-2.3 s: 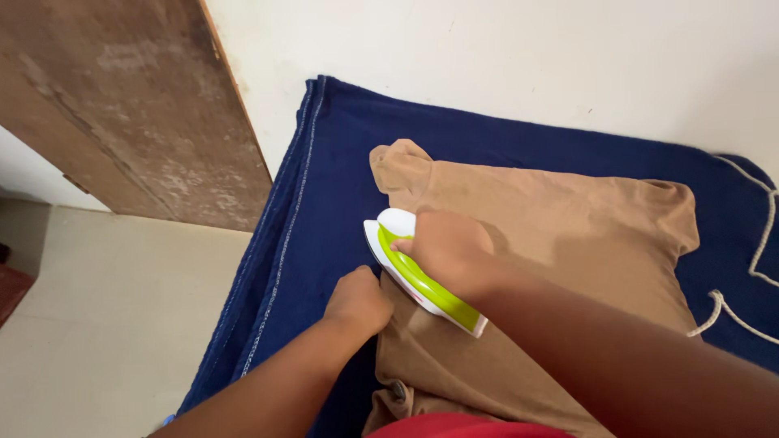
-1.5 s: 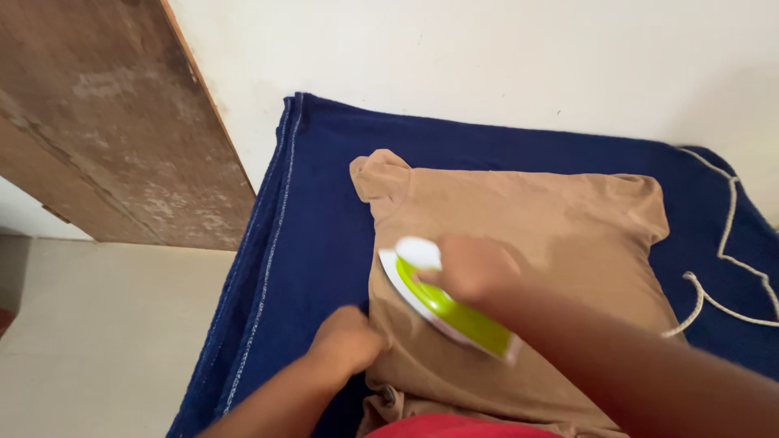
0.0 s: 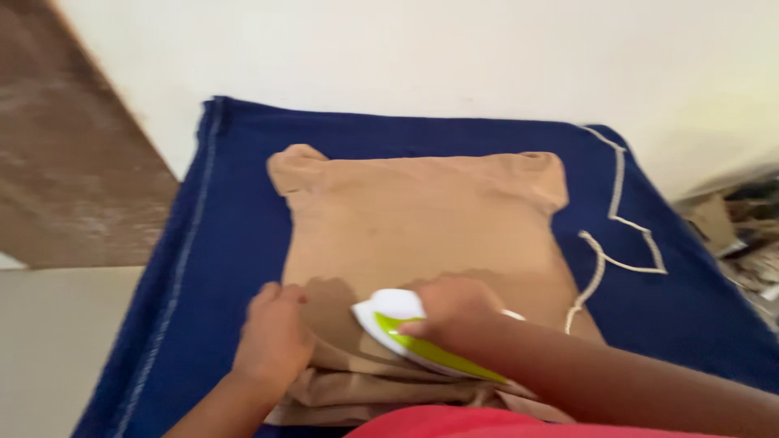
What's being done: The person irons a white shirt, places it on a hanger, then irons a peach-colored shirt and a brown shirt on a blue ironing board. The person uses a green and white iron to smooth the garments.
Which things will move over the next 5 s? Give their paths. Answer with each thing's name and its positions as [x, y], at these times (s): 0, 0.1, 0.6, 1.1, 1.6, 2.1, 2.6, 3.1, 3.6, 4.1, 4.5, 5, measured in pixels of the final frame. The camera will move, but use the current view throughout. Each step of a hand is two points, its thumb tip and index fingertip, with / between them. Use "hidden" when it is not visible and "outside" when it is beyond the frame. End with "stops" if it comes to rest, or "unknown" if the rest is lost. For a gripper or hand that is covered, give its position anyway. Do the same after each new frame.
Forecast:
green and white iron: [432, 344] [478, 345] [675, 294] [686, 253] [686, 267] stops
light brown t-shirt: [426, 268] [426, 268] [426, 268] [426, 268] [426, 268] [432, 276] [430, 294] [421, 291] [411, 270] [402, 310] [428, 278] [430, 263]
left hand: [298, 328]/[302, 301] [347, 311]/[356, 277] [407, 338]/[390, 285] [403, 338]/[386, 285] [391, 332]/[377, 288] [312, 267]/[304, 273] [260, 287]/[252, 306] [262, 241]/[219, 231] [238, 213]/[219, 210] [416, 269]/[396, 276] [409, 240]/[398, 229] [394, 228]/[396, 207]
right hand: [403, 334]/[402, 294] [448, 335]/[444, 293] [632, 263]/[661, 271] [673, 266]/[702, 277] [656, 301]/[674, 320] [536, 262]/[557, 264] [576, 302]/[586, 302] [555, 244]/[560, 252] [559, 206]/[555, 210] [534, 296]/[536, 313] [613, 232]/[588, 239] [607, 181]/[586, 169]

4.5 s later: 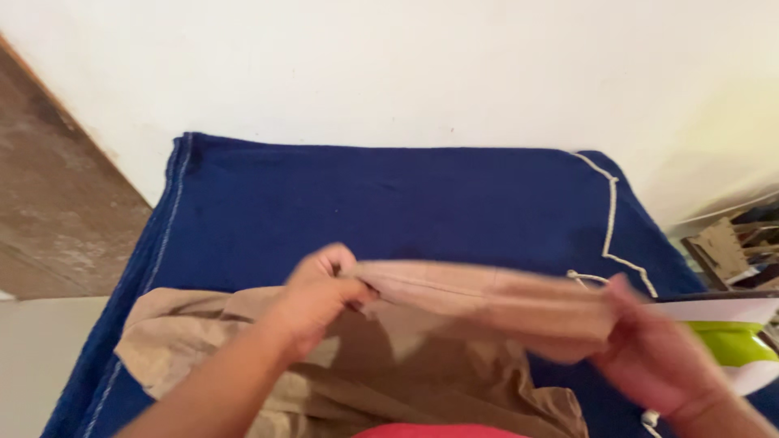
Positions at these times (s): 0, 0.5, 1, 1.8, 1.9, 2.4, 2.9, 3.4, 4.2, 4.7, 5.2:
light brown t-shirt: [383, 347] [379, 337] [384, 323] [358, 312] [359, 314] [367, 296] [358, 316] [358, 311] [359, 321] [350, 318] [381, 342]
left hand: [371, 291]/[359, 278] [345, 285]/[353, 257] [344, 238]/[346, 239] [468, 345]/[503, 321] [459, 355]/[485, 333] [476, 314]/[490, 313] [476, 368]/[491, 359] [476, 362]/[483, 322] [461, 377]/[492, 350] [452, 371]/[482, 344] [450, 363]/[472, 354]
right hand: [613, 284]/[583, 290] [604, 226]/[580, 210] [569, 192]/[553, 204] [488, 229]/[483, 231] [485, 245]/[483, 247] [510, 178]/[511, 172] [502, 285]/[518, 280] [525, 214]/[526, 227] [527, 213]/[545, 215] [530, 282]/[542, 281] [583, 375]/[592, 373]

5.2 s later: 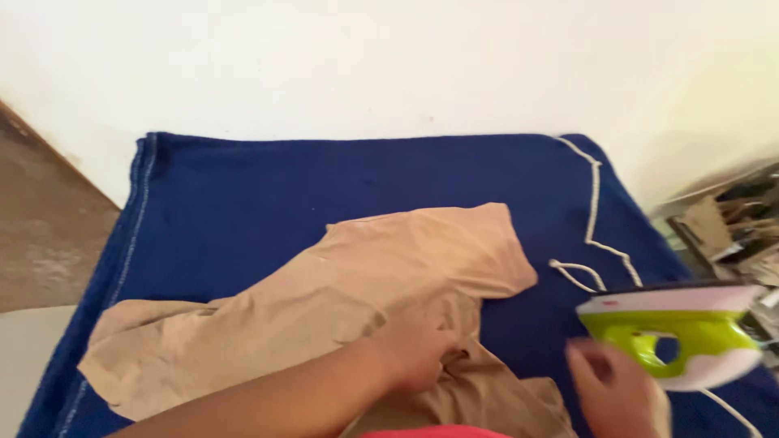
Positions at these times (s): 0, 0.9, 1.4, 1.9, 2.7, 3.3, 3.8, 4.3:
green and white iron: [669, 335] [533, 282] [487, 267] [502, 293] [535, 278] [541, 305] [462, 243] [489, 283]
left hand: [440, 364]/[464, 352] [464, 363]/[474, 358] [416, 291]/[424, 273] [392, 309]/[393, 241] stops
right hand: [580, 362]/[589, 358] [487, 240]/[515, 236] [457, 234]/[465, 220] [472, 266]/[505, 256] [518, 243]/[548, 248] [518, 274]/[550, 275] [436, 221]/[462, 220] [470, 257]/[498, 253]

